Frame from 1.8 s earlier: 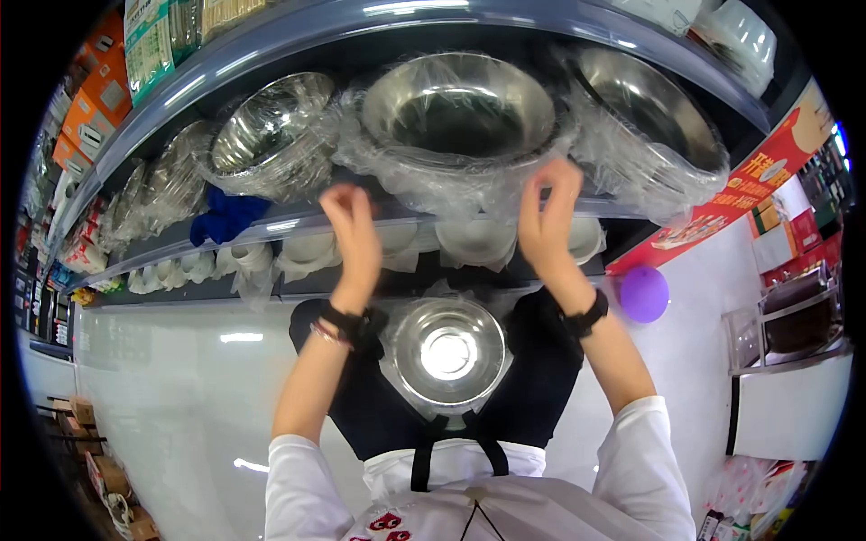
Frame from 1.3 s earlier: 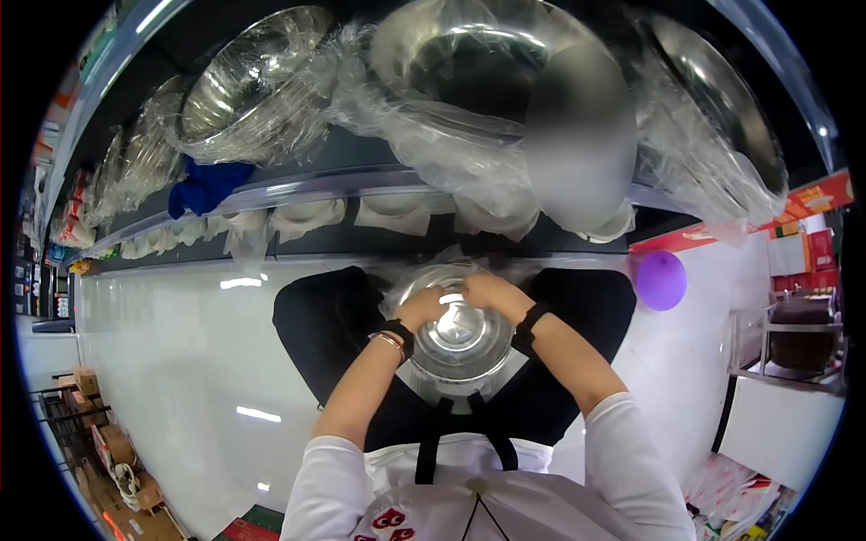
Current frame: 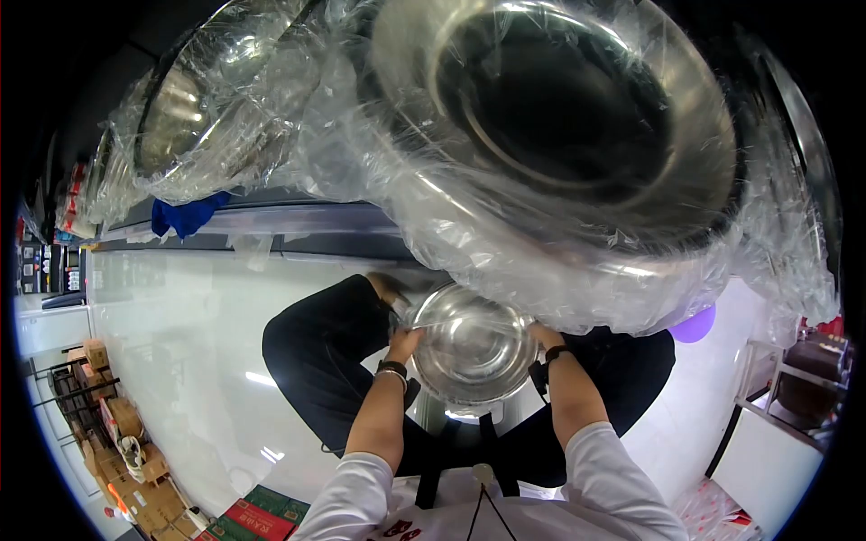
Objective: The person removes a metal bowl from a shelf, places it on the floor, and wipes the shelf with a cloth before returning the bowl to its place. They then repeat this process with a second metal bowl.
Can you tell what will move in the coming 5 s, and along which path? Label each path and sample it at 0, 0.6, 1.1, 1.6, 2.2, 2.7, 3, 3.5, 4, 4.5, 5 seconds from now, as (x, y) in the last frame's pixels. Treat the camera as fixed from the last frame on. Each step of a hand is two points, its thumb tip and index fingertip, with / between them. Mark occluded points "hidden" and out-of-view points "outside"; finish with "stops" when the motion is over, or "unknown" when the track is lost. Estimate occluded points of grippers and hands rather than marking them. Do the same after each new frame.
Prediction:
plastic-wrapped steel bowl: (472, 344) (473, 344) (478, 334) (472, 330) (342, 368) (395, 170) (520, 42) (565, 26) (558, 40) (544, 47) (534, 168)
left hand: (424, 327)/(414, 329) (415, 317)/(410, 325) (423, 308)/(402, 312) (394, 339)/(378, 334) (167, 425)/(176, 402) (124, 507)/(81, 414) (112, 469)/(72, 285) (301, 130)/outside (373, 85)/outside (425, 116)/(403, 66) (394, 256)/(380, 215)
right hand: (524, 325)/(529, 322) (526, 311)/(535, 314) (529, 302)/(544, 307) (551, 315)/(558, 313) (490, 488)/(475, 434) unknown

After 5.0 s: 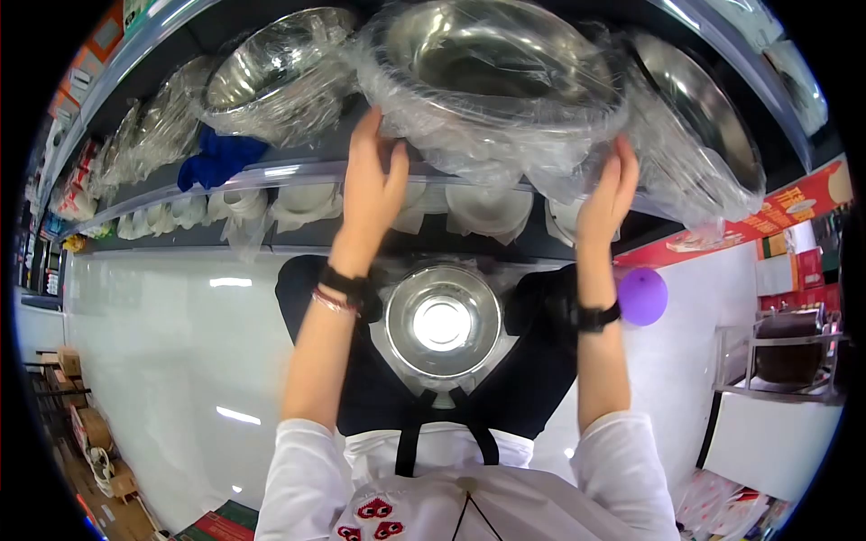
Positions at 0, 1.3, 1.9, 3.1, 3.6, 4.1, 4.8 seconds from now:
plastic-wrapped steel bowl: (442, 321) (440, 333) (441, 338) (418, 316) (393, 301) (328, 317) (224, 257)
left hand: (395, 143)/(390, 124) (404, 324)/(381, 322) (404, 323)/(390, 325) (383, 291)/(379, 301) (365, 317)/(350, 307) (212, 328)/(222, 325) (94, 294)/(121, 267)
right hand: (607, 157)/(607, 141) (489, 316)/(495, 315) (494, 311)/(498, 315) (466, 309)/(464, 311) (438, 284)/(434, 297) (422, 272)/(410, 278) (481, 22)/(441, 45)

